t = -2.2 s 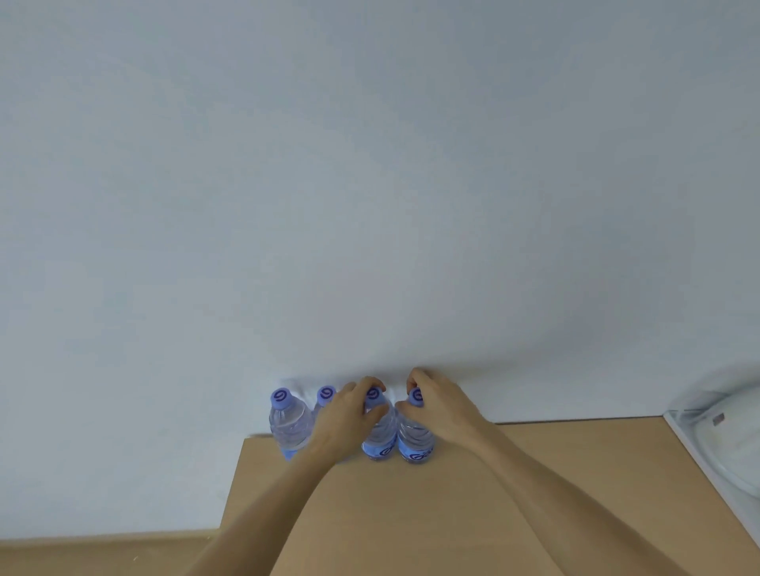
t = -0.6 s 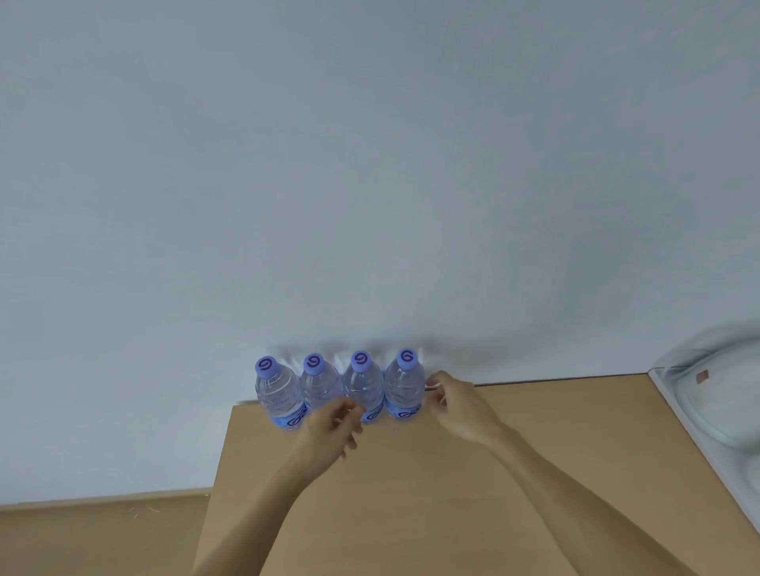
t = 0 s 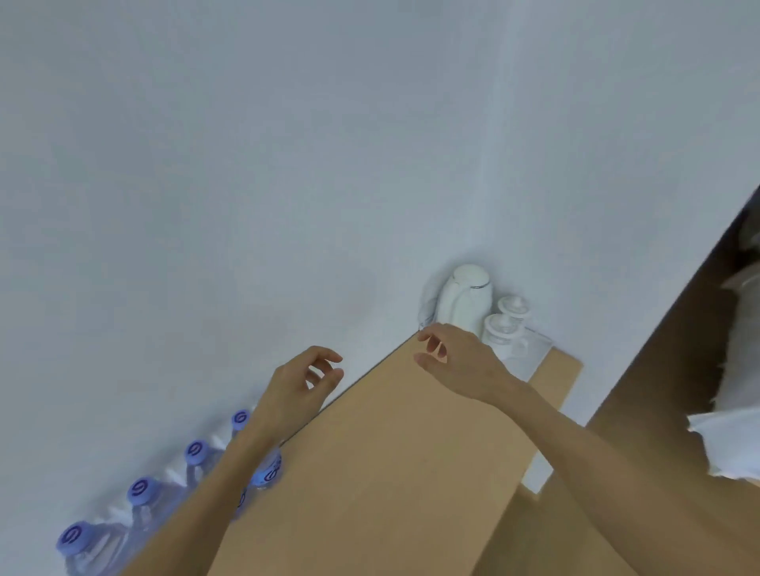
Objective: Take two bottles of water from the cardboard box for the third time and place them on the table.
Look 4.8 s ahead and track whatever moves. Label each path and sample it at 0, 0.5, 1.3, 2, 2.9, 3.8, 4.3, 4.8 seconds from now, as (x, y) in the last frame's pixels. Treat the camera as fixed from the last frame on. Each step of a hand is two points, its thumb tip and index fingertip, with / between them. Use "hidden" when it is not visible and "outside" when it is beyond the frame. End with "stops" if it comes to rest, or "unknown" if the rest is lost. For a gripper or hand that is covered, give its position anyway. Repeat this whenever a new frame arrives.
left hand: (339, 371)/(342, 364) (724, 289)/(721, 273) outside outside outside outside outside outside
right hand: (417, 355)/(418, 342) outside outside outside outside outside outside outside

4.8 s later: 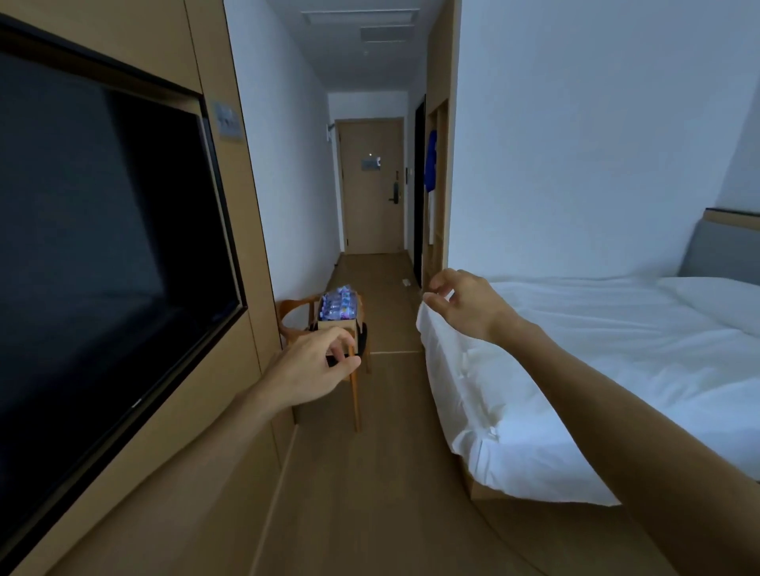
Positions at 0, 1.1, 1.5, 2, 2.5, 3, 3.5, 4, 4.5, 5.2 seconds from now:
left hand: (362, 358)/(358, 347) (368, 259)/(366, 256) (364, 259)/(362, 258) (360, 251)/(359, 249) (345, 257)/(346, 254) (331, 269)/(332, 268) (328, 276)/(328, 273) (329, 284)/(329, 283) (327, 291)/(323, 294) (327, 292)/(324, 297)
right hand: (425, 292)/(431, 287) (394, 235)/(395, 234) (386, 238)/(388, 238) (378, 234)/(378, 235) (364, 244)/(363, 244) (347, 265)/(346, 266) (331, 279)/(330, 282) (325, 289)/(321, 294) (327, 289)/(326, 291) (328, 282)/(329, 284)

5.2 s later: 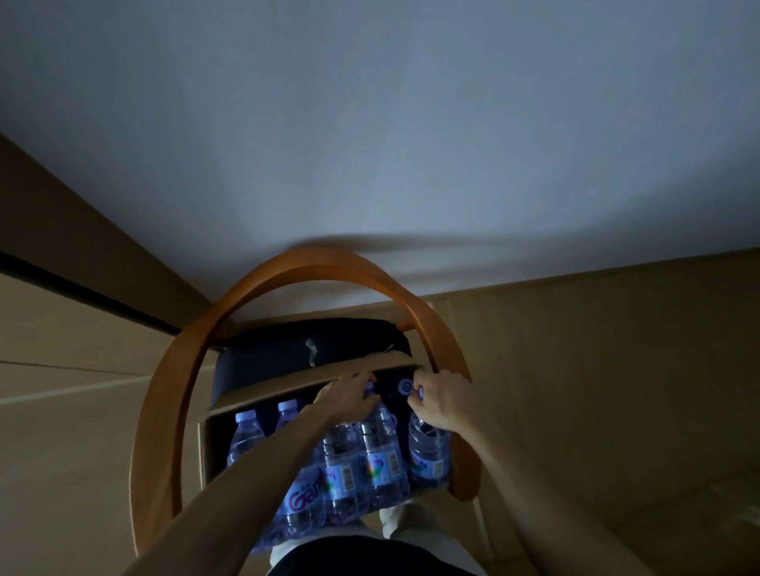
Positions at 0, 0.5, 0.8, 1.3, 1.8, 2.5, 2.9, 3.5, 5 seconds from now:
small water bottle with blue cap: (381, 447) (378, 457) (380, 458) (348, 463) outside hidden hidden hidden hidden
small water bottle with blue cap: (427, 439) (437, 446) (441, 445) (422, 417) (212, 475) hidden hidden hidden hidden
left hand: (379, 394)/(372, 381) (381, 395)/(369, 399) (394, 403)/(366, 401) (334, 428)/(317, 440) outside unknown
right hand: (415, 389)/(422, 391) (444, 398)/(450, 400) (447, 405)/(455, 404) (405, 400)/(420, 398) (100, 484)/(148, 466) unknown

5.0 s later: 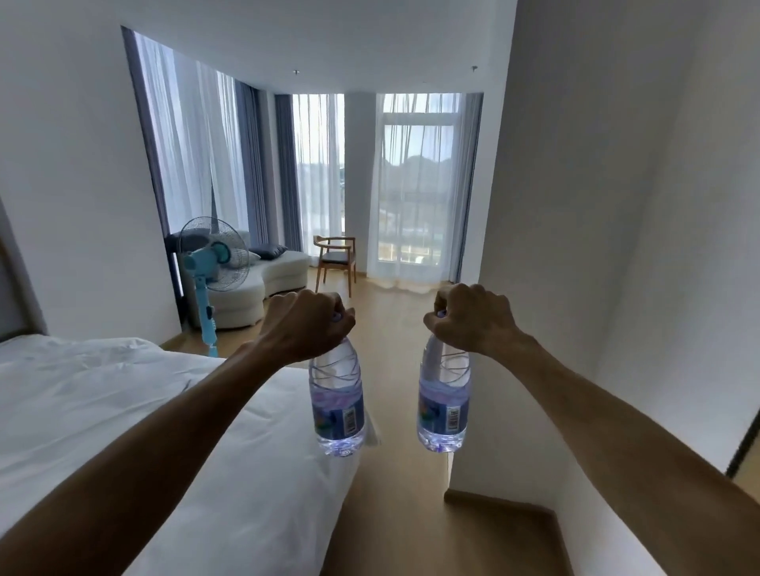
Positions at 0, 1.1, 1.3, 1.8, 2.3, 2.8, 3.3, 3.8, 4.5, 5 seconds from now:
small water bottle with blue cap: (337, 392) (372, 268) (374, 261) (376, 246) (386, 235) (400, 227) (420, 225) (451, 223) (489, 232) (501, 238)
small water bottle with blue cap: (443, 390) (412, 266) (412, 259) (406, 245) (414, 238) (424, 230) (440, 229) (464, 229) (499, 239) (505, 246)
left hand: (352, 309)/(335, 318) (378, 235)/(372, 240) (380, 230)/(375, 235) (380, 222)/(376, 227) (389, 216)/(384, 219) (403, 209)/(400, 212) (423, 213)/(420, 216) (456, 216)/(453, 219) (500, 234)/(496, 235) (513, 246)/(513, 247)
right hand: (429, 310)/(440, 314) (406, 237)/(409, 237) (406, 231)/(410, 232) (404, 223)/(406, 225) (413, 219)/(415, 221) (424, 214)/(426, 216) (442, 218)/(443, 219) (471, 222)/(471, 223) (510, 238)/(509, 239) (515, 249)/(514, 249)

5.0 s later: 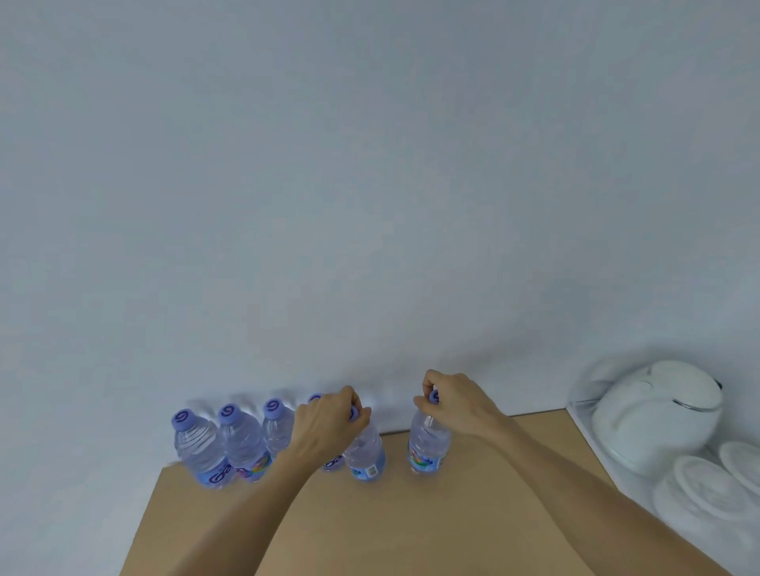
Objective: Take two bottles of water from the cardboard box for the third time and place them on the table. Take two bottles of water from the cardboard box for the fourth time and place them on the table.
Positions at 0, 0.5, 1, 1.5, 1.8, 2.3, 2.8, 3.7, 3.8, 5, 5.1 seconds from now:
small water bottle with blue cap: (362, 447) (382, 436) (373, 420) (371, 418) (372, 423) (349, 423) (349, 423) hidden hidden hidden hidden
small water bottle with blue cap: (430, 437) (431, 429) (420, 417) (404, 417) (405, 419) (390, 423) (390, 423) hidden hidden hidden hidden
left hand: (365, 402)/(352, 405) (387, 416)/(377, 397) (368, 400)/(363, 381) (369, 400)/(362, 381) (370, 405)/(362, 384) (358, 356)/(358, 346) (572, 299)/(579, 286) unknown
right hand: (421, 397)/(432, 400) (411, 405)/(424, 395) (413, 403)/(416, 391) (398, 401)/(401, 385) (399, 404)/(401, 388) (413, 367)/(422, 355) (725, 368)/(745, 352) unknown

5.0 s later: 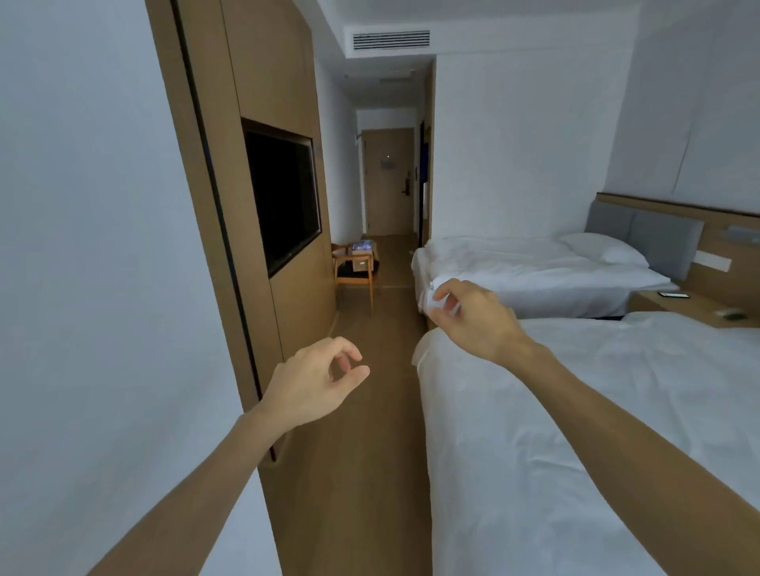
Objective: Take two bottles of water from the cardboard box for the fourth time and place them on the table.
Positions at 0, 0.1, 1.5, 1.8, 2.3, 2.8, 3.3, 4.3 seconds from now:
left hand: (369, 366)/(361, 359) (370, 347)/(362, 342) (374, 239)/(373, 239) (375, 235)/(373, 236) (373, 221)/(372, 221) stops
right hand: (429, 306)/(434, 298) (423, 291)/(428, 286) (399, 224)/(400, 224) (396, 223)/(398, 224) (391, 213)/(393, 212) (391, 212)/(393, 212) (389, 210)/(391, 210) (380, 214)/(381, 214)

